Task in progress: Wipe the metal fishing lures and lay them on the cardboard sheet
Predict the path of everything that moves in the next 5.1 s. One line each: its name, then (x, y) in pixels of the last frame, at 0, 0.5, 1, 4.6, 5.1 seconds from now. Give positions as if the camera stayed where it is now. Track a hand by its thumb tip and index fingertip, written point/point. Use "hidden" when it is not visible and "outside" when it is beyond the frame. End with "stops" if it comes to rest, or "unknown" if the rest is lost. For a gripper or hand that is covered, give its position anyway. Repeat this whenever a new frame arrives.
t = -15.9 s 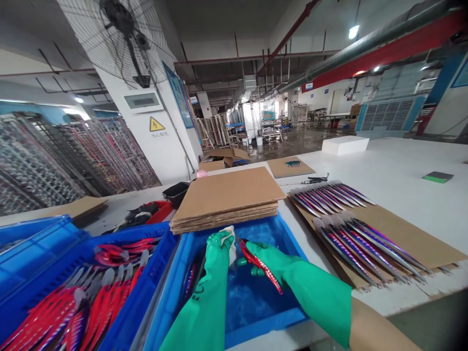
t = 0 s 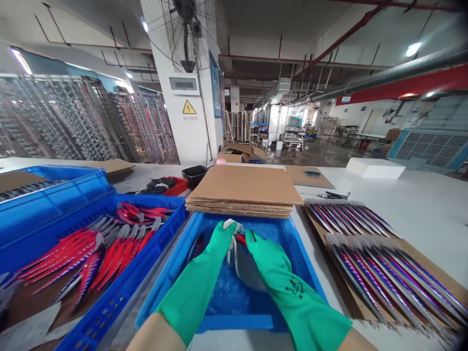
white wiping cloth: (238, 252) (245, 259) (239, 253) (256, 292) (248, 261)
red and purple fishing lure: (242, 240) (246, 242) (253, 241) (283, 233) (270, 244)
left hand: (238, 224)/(234, 222) (244, 228)/(234, 222) (238, 218)/(236, 217) (240, 305)/(263, 271) unknown
right hand: (247, 244)/(245, 236) (254, 245)/(248, 234) (254, 256)/(251, 236) (278, 226)/(278, 210) (262, 244)/(259, 228)

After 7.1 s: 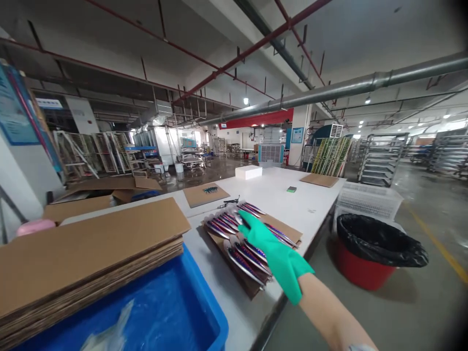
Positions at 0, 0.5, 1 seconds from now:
red and purple fishing lure: (273, 232) (277, 229) (271, 243)
right hand: (240, 227)/(240, 213) (273, 224)/(270, 221) (195, 269)/(190, 253)

